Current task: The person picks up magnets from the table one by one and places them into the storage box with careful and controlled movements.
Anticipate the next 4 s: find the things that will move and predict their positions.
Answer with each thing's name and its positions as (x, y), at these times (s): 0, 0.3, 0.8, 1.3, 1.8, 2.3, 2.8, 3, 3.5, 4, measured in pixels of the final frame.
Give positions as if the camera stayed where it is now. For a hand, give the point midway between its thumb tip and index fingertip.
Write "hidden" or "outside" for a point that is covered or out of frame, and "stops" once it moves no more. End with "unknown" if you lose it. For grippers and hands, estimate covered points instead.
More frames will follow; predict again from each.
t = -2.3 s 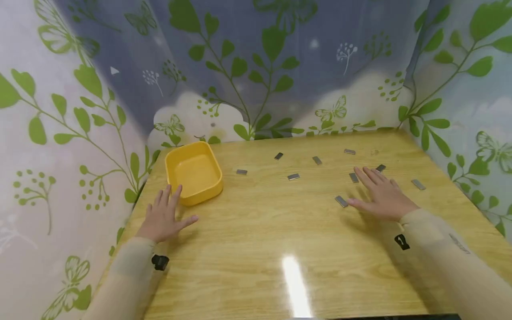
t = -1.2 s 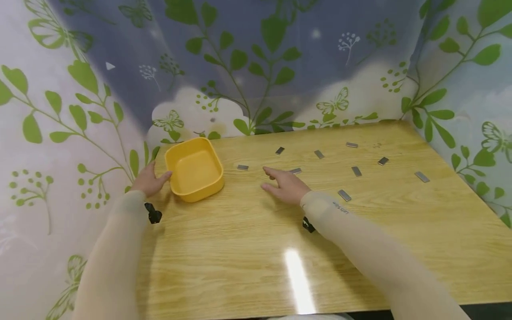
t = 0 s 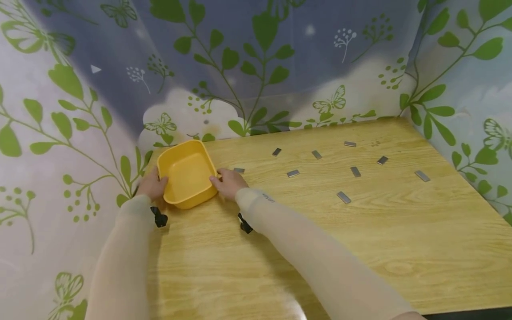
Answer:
yellow plastic storage box: (187, 174) (188, 175) (193, 184) (210, 194) (226, 203) (235, 206) (236, 206) (240, 212) (250, 214) (249, 214)
left hand: (168, 170) (167, 172) (166, 182) (189, 190) (215, 201) (214, 196) (206, 179) (210, 187) (216, 196) (215, 194)
right hand: (217, 174) (217, 177) (225, 185) (244, 187) (261, 194) (271, 190) (273, 199) (280, 195) (287, 192) (285, 188)

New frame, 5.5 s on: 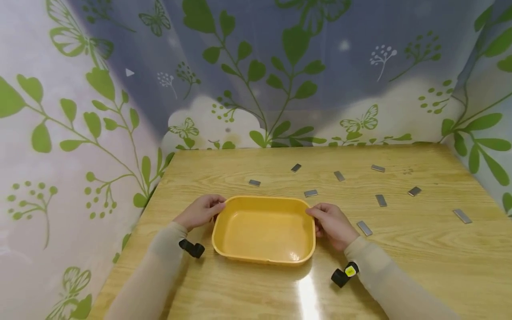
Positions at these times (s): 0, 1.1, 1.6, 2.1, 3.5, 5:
small gray rectangular magnet: (254, 182) (254, 182) hidden hidden hidden (278, 207)
left hand: (230, 202) (249, 169) (258, 176) (255, 183) (255, 182) (277, 206)

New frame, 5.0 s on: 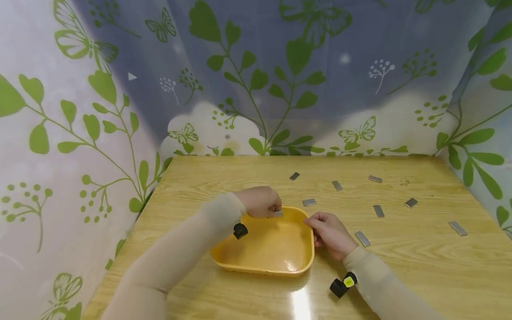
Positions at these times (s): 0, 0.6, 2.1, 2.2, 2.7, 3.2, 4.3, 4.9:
yellow plastic storage box: (262, 241) (262, 241) (262, 241) (262, 241) (262, 241) (262, 241) (264, 238) (274, 234)
small gray rectangular magnet: (278, 214) (288, 230) (286, 227) (286, 227) (286, 226) (308, 241) stops
left hand: (277, 214) (286, 226) (284, 221) (285, 222) (283, 222) (269, 210) (225, 221) (247, 196)

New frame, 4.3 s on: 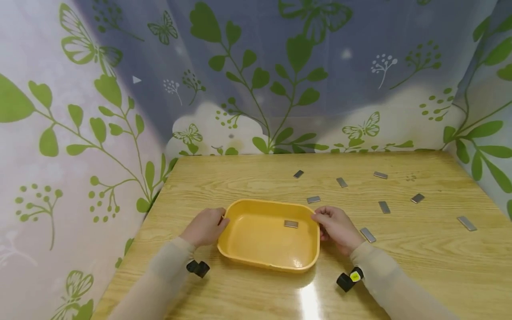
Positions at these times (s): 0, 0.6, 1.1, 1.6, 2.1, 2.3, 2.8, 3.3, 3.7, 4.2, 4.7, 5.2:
yellow plastic storage box: (269, 236) (279, 232) (288, 231) stops
left hand: (230, 219) (251, 194) (265, 188) (246, 194) (246, 203) stops
right hand: (309, 213) (311, 215) (314, 215) (313, 215) (314, 215) (314, 215) (314, 215) (314, 216) (322, 214) (364, 217) (364, 227) (361, 230)

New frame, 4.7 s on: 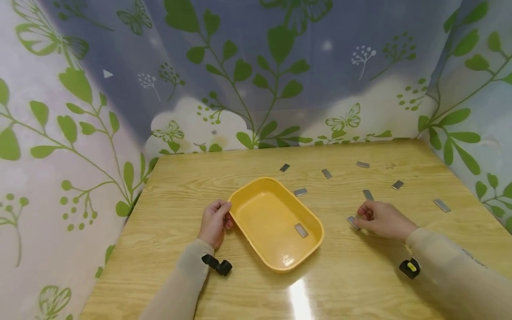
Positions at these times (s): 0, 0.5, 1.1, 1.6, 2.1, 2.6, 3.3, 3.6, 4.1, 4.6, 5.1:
small gray rectangular magnet: (353, 222) (352, 221) (352, 221) (353, 221) (351, 221) (354, 221) (357, 221) (349, 210) (320, 192) (279, 187) (251, 194)
right hand: (350, 216) (348, 220) (348, 222) (349, 223) (349, 222) (350, 219) (349, 220) (342, 211) (315, 195) (278, 189) (250, 195)

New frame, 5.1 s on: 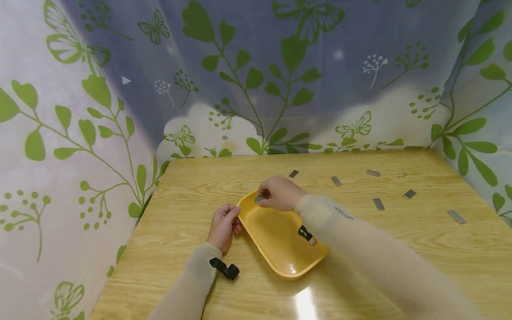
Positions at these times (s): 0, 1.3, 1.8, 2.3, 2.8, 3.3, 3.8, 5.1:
small gray rectangular magnet: (260, 199) (259, 210) stops
right hand: (259, 200) (259, 208) (261, 205) (263, 203) (263, 203) (263, 203) (262, 202) (313, 185)

